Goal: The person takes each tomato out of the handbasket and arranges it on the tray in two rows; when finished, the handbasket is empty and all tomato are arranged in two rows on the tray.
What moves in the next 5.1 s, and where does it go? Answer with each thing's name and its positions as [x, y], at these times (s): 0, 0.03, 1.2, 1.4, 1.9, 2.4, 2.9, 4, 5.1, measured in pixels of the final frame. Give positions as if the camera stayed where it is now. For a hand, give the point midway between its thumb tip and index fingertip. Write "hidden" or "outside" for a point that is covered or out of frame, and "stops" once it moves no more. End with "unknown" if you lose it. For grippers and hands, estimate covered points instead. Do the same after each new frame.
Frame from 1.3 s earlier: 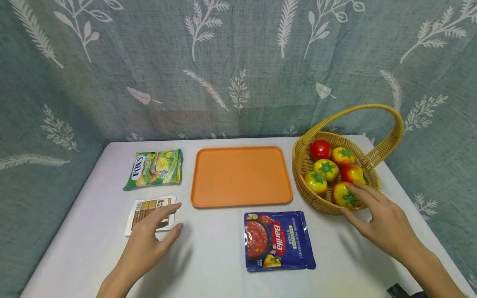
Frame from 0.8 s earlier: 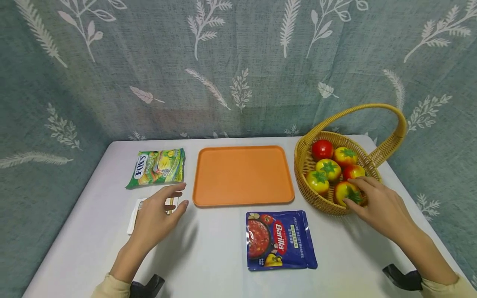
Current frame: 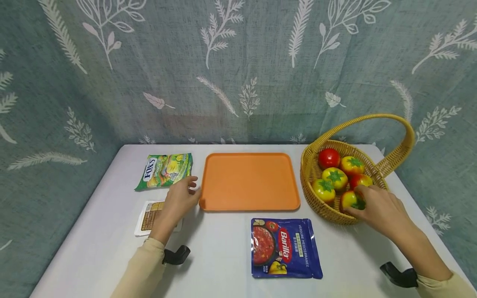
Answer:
yellow-red tomato with green top: [353, 201] [352, 201] [350, 200] [351, 199] [354, 196] [344, 192] [324, 191] [282, 183] [265, 164]
right hand: [343, 202] [342, 202] [338, 201] [339, 200] [340, 195] [332, 190] [313, 190] [273, 181] [257, 161]

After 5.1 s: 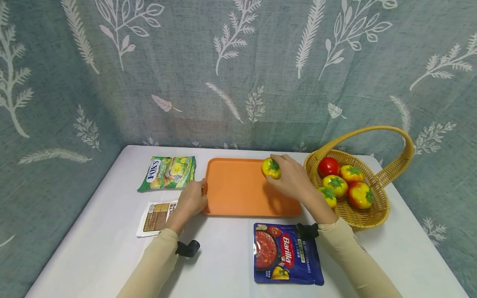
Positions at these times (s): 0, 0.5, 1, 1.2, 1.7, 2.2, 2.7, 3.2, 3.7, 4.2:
right hand: [263, 166] [264, 164] [265, 165] [266, 165] [266, 164] [265, 161] [262, 165] [267, 173] [277, 182] [296, 191]

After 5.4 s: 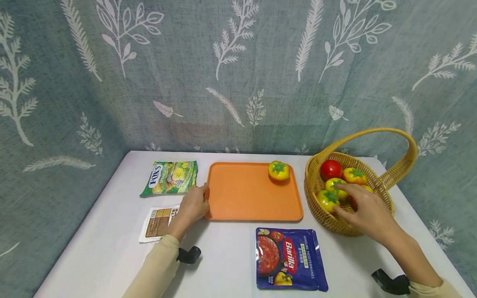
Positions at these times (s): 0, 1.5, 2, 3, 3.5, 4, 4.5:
yellow-red tomato with green top: [328, 201] [327, 200] [330, 199] [334, 192] [331, 193] [326, 194] [310, 196]
right hand: [327, 196] [320, 201] [320, 198] [326, 193] [322, 194] [316, 195] [302, 196]

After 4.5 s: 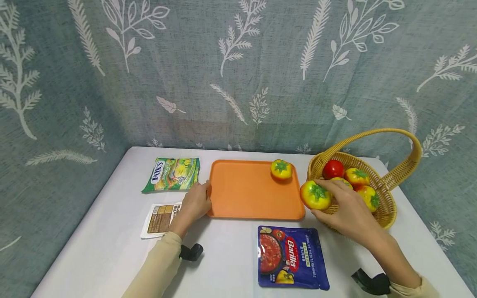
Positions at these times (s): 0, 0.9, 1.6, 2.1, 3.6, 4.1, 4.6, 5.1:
yellow-red tomato with green top: [316, 195] [294, 191] [283, 187] [278, 185] [260, 175] [253, 171] [251, 170] [248, 169]
right hand: [306, 196] [285, 192] [274, 187] [269, 185] [251, 174] [244, 171] [241, 169] [240, 169]

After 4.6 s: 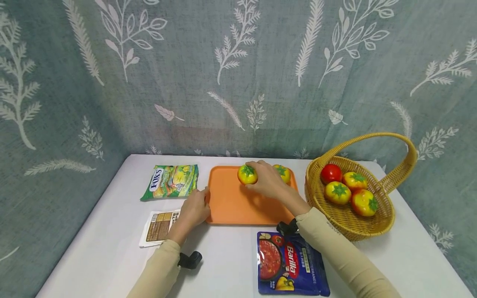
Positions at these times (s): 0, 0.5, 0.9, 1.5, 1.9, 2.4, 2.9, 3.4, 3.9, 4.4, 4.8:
right hand: [239, 174] [238, 174] [238, 174] [241, 170] [241, 168] [244, 171] [253, 180] [268, 190] [287, 196] [311, 199] [340, 196]

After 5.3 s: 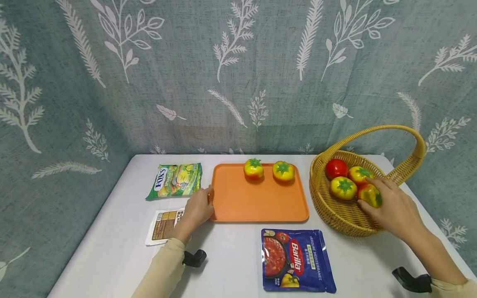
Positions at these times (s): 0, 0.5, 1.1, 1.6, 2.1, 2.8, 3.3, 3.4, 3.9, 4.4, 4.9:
yellow-red tomato with green top: [370, 196] [368, 195] [364, 195] [365, 196] [366, 195] [358, 195] [349, 196] [347, 195] [328, 195] [311, 193] [295, 189]
right hand: [356, 192] [359, 190] [352, 192] [354, 193] [355, 194] [347, 194] [337, 195] [334, 195] [316, 193] [299, 191] [283, 188]

